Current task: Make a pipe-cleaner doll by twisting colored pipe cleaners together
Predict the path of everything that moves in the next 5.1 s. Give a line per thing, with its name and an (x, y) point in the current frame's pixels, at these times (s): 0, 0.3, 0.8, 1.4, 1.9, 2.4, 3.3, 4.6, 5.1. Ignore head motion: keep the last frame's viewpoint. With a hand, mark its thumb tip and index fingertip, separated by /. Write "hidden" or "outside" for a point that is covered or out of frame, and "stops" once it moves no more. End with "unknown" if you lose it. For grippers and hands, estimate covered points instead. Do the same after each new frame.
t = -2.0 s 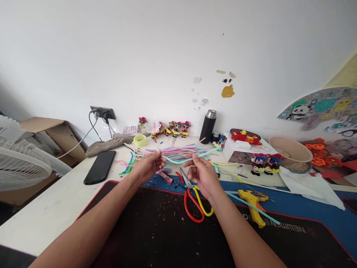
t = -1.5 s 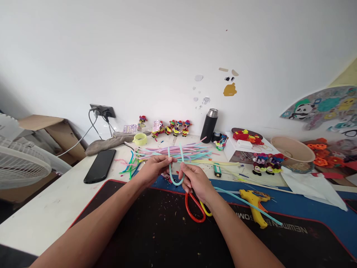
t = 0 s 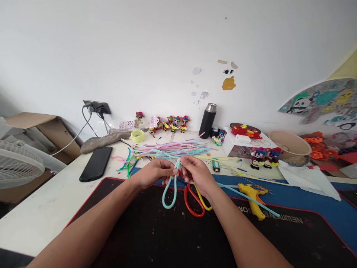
mint green pipe cleaner: (172, 186) (169, 189) (171, 192) (182, 164) (186, 159) (188, 165) (190, 165) (189, 157) (187, 153)
left hand: (180, 174)/(175, 178) (179, 174)/(177, 177) (181, 174)/(181, 179) (183, 169)/(187, 176) (180, 165)/(180, 174) (180, 180)/(180, 185) (181, 182)/(179, 189) (175, 162)/(173, 171) (173, 154)/(173, 160)
right hand: (181, 156)/(181, 164) (177, 161)/(176, 166) (177, 161)/(180, 168) (188, 151)/(191, 160) (198, 146)/(201, 155) (196, 148)/(199, 156) (199, 146)/(202, 155) (203, 144)/(207, 155) (205, 144)/(207, 155)

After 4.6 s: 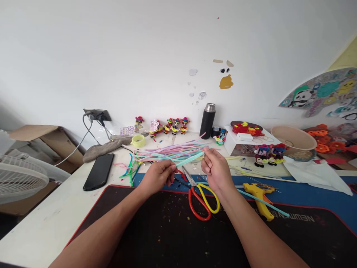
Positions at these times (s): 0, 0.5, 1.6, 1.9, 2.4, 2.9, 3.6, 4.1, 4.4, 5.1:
mint green pipe cleaner: (190, 159) (188, 155) (178, 157) (179, 158) (180, 164) (173, 173) (174, 174) (174, 172) (174, 169) (174, 167)
left hand: (177, 166)/(175, 175) (174, 158)/(174, 163) (170, 155)/(170, 155) (171, 158)/(171, 156) (175, 163)/(176, 162) (171, 162)/(172, 166) (175, 166)/(177, 167) (177, 163)/(170, 166) (180, 166)/(172, 168) (178, 162)/(172, 167)
right hand: (204, 145)/(209, 157) (206, 145)/(209, 156) (190, 153)/(188, 160) (186, 157)/(185, 162) (186, 157)/(183, 168) (175, 168)/(176, 181) (173, 172)/(175, 184) (174, 167)/(175, 176) (171, 174)/(177, 181) (171, 173)/(179, 182)

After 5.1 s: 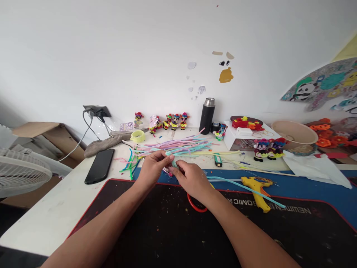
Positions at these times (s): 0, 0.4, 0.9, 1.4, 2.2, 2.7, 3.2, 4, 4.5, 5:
left hand: (176, 156)/(170, 161) (175, 155)/(169, 160) (175, 154)/(168, 160) (173, 155)/(171, 160) (173, 154)/(170, 160) (176, 157)/(171, 162) (177, 158)/(171, 163) (172, 158)/(172, 159) (175, 159)/(170, 163) (175, 166)/(166, 171)

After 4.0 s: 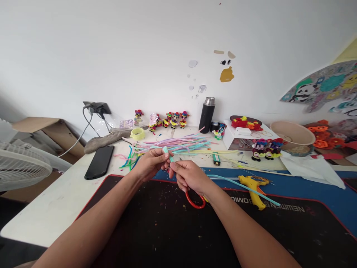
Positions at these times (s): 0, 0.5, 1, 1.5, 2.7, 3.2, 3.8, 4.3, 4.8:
mint green pipe cleaner: (169, 156) (170, 156) (169, 162) (169, 164) (173, 181) (175, 170) (173, 166) stops
left hand: (171, 155)/(171, 156) (174, 156)/(169, 160) (174, 164)/(165, 168) (173, 171)/(167, 175) (174, 180)/(172, 185) (178, 169)/(176, 172) (176, 165)/(170, 170) (177, 162)/(173, 171) (178, 162)/(175, 163)
right hand: (169, 162)/(172, 177) (172, 163)/(173, 173) (173, 165)/(181, 174) (169, 165)/(177, 176) (166, 169)/(170, 175) (173, 161)/(175, 165) (173, 162)/(176, 168) (176, 159)/(181, 169) (176, 158)/(181, 169)

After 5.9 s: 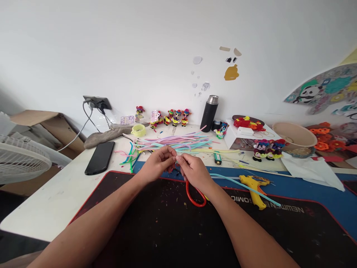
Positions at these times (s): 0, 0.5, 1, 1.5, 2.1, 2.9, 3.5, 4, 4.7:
left hand: (180, 157)/(176, 157) (180, 155)/(178, 156) (181, 159)/(180, 160) (178, 161)/(178, 163) (181, 159)/(176, 168) (178, 161)/(178, 165) (177, 163)/(175, 170) stops

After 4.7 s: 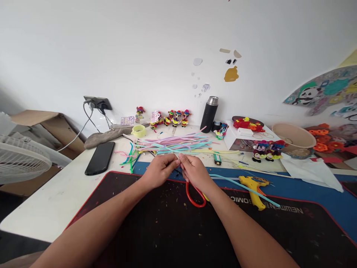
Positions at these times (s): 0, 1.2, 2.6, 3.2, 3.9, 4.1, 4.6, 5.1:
left hand: (181, 160)/(174, 170) (180, 158)/(172, 168) (179, 160)/(170, 169) (179, 158)/(180, 161) (161, 149)/(159, 149) (158, 154)/(156, 154) (160, 154)/(159, 154) (130, 140)/(130, 140)

